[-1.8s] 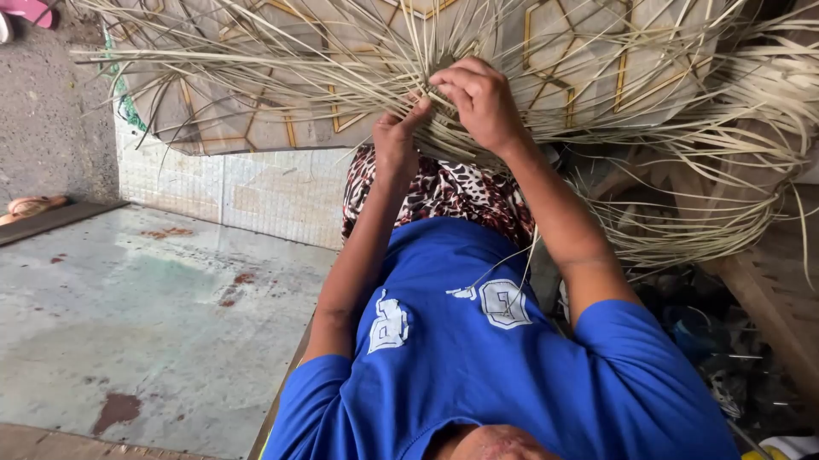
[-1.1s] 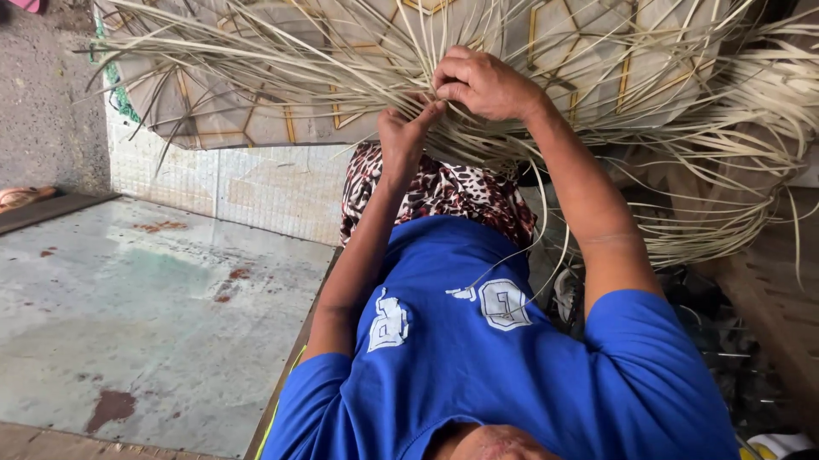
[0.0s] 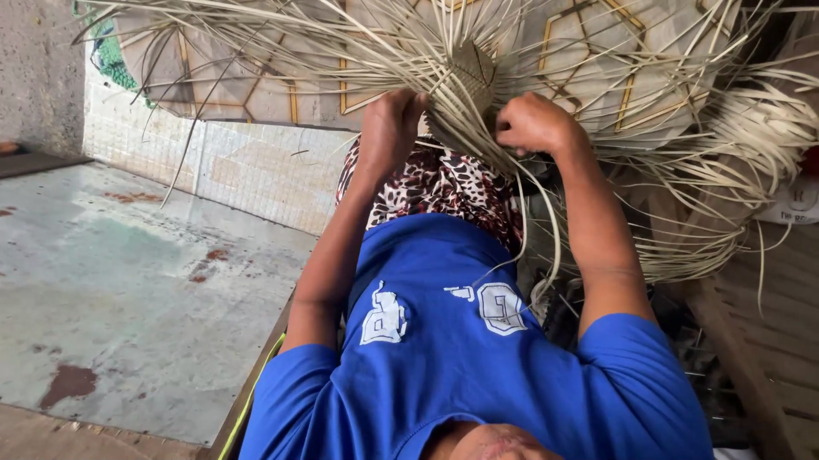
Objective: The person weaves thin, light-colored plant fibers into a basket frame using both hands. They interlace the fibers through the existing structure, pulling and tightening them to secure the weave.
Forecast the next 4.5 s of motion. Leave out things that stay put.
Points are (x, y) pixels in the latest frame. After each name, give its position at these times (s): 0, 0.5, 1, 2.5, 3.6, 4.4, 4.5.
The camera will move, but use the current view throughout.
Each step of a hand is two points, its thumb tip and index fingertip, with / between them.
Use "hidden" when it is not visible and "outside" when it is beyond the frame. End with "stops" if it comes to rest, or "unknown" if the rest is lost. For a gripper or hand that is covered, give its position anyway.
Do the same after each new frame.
left hand: (427, 96)/(412, 122) (428, 117)/(432, 117) (432, 114)/(440, 110) (428, 111)/(435, 106) (428, 104)/(437, 106) (434, 110)/(436, 111) (437, 109)/(441, 113)
right hand: (503, 139)/(504, 143) (455, 74)/(444, 74) (444, 87)/(436, 92) (437, 105)/(432, 94) (443, 105)/(433, 101) (431, 92)/(426, 89) (433, 87)/(422, 76)

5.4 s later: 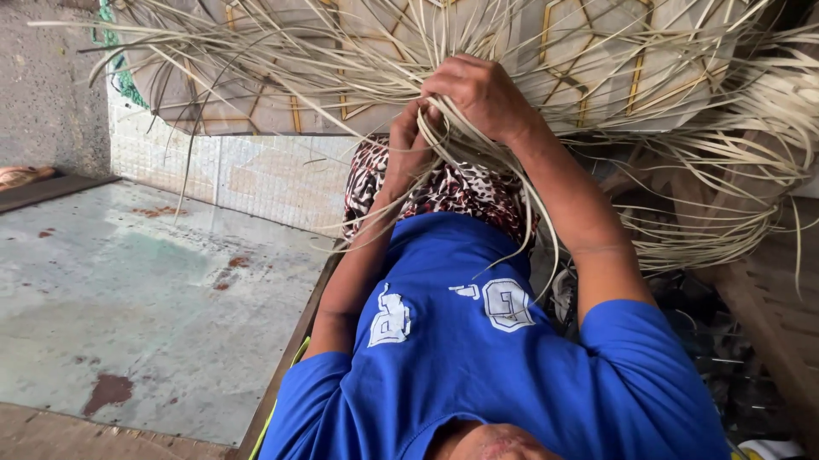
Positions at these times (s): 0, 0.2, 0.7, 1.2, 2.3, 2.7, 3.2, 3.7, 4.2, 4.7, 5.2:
small woven basket with long loose fibers: (461, 97) (459, 96) (461, 104) (460, 103) (450, 110) (445, 104) (459, 105) (465, 101) (454, 100) (446, 74) (435, 79)
left hand: (436, 110)/(445, 108) (430, 114)/(433, 104) (425, 103)/(430, 104) (433, 113)/(436, 99) (425, 94)/(431, 98) (422, 85)/(419, 75) (348, 46)/(332, 48) (272, 49)/outside (418, 117)/(423, 114) (385, 111)/(381, 116) (393, 107)/(397, 112)
right hand: (432, 90)/(427, 90) (428, 107)/(422, 87) (454, 91)/(438, 100) (433, 103)/(435, 97) (443, 108)/(436, 98) (414, 107)/(425, 84) (480, 136)/(469, 126) (528, 105)/(555, 75) (448, 151)/(479, 175) (450, 139)/(456, 158) (447, 174)/(455, 134)

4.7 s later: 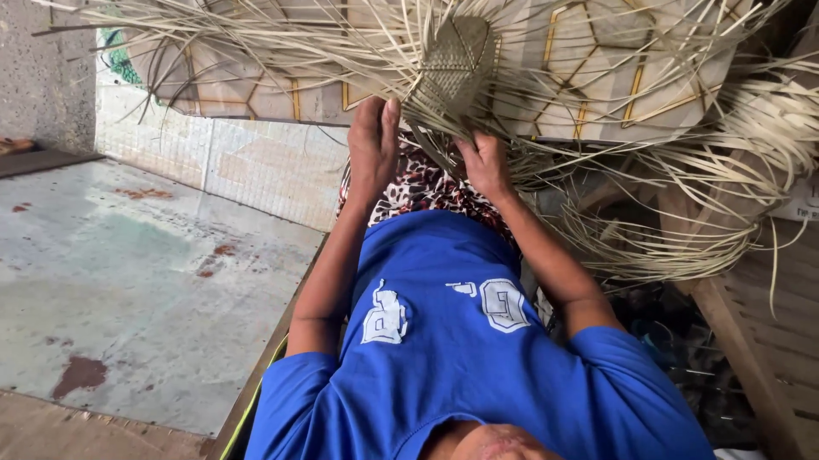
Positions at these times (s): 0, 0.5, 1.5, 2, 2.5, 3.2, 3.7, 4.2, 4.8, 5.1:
left hand: (393, 104)/(388, 109) (402, 100)/(405, 105) (411, 99)/(417, 99) (412, 96)/(419, 92) (416, 99)/(420, 96) (411, 96)/(413, 104) (419, 100)/(421, 97) (411, 99)/(420, 102) (415, 94)/(424, 94) (408, 95)/(415, 98)
right hand: (454, 138)/(459, 157) (450, 172)/(460, 132) (430, 64)/(427, 61) (428, 69)/(424, 72) (423, 62)/(418, 77) (429, 96)/(421, 101) (409, 84)/(414, 77) (418, 102)/(420, 96) (421, 69)/(402, 68) (428, 76)/(413, 94)

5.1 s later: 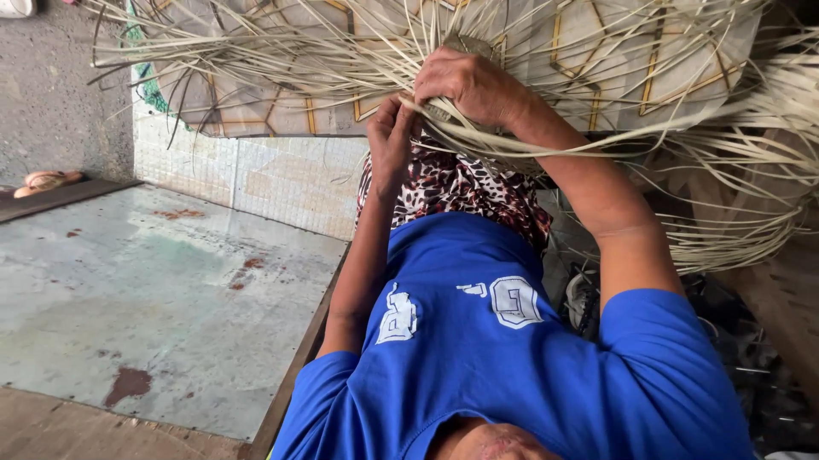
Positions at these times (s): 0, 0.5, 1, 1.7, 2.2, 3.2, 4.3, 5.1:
small woven basket with long loose fibers: (463, 84) (473, 84) (476, 87) (473, 96) (472, 101) (458, 98) (397, 76) (427, 50)
left hand: (412, 102)/(420, 104) (414, 105)/(419, 111) (416, 101)/(426, 118) (433, 112)/(434, 113) (434, 110)/(435, 108) (431, 98)/(432, 110) (239, 43)/(256, 31) (366, 45)/(388, 72)
right hand: (431, 82)/(418, 100) (426, 94)/(420, 107) (430, 92)/(432, 102) (427, 86)/(415, 99) (425, 91)/(419, 93) (447, 94)/(441, 96) (569, 174)/(568, 175) (483, 88)/(490, 41)

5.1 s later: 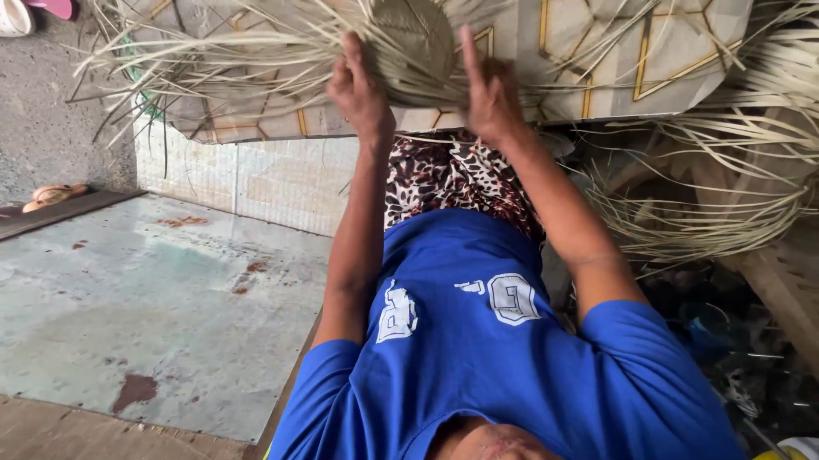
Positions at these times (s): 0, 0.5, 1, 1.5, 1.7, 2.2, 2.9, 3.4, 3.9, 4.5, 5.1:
small woven basket with long loose fibers: (412, 45) (421, 64) (437, 78) (454, 83) (460, 87) (461, 86) (443, 88) (442, 83) (441, 78) (441, 75) (443, 70)
left hand: (350, 43)/(375, 69) (366, 73)/(376, 67) (395, 76)/(400, 104) (418, 90)/(412, 76) (423, 98)/(413, 88) (399, 90)/(392, 105) (391, 126)/(398, 131) (399, 116)/(407, 113) (397, 111)/(403, 105) (394, 106)/(395, 96) (403, 102)/(407, 106)
right hand: (473, 80)/(474, 31) (613, 96)/outside (421, 106)/(411, 92) (414, 83)/(407, 74) (418, 85)/(420, 86) (363, 184)/(361, 184) (412, 154)/(403, 158) (462, 90)/(433, 78) (431, 87)/(404, 80) (417, 105)/(415, 105) (415, 99)/(414, 107)

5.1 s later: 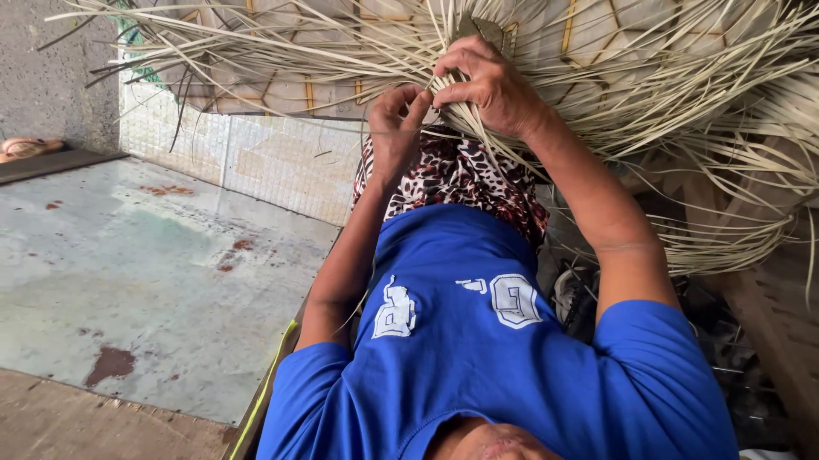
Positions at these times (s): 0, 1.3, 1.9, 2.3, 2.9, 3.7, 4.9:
small woven basket with long loose fibers: (473, 66) (468, 69) (466, 77) (470, 75) (468, 80) (468, 83) (475, 61)
left hand: (428, 95)/(430, 100) (427, 92)/(433, 93) (428, 91)/(431, 95) (426, 94)/(435, 94) (427, 88)/(436, 93) (443, 96)/(450, 94) (441, 86)/(447, 87)
right hand: (441, 93)/(438, 101) (419, 87)/(425, 77) (432, 87)/(428, 89) (431, 80)/(431, 85) (436, 79)/(434, 88) (433, 76)/(432, 78) (448, 85)/(450, 76)

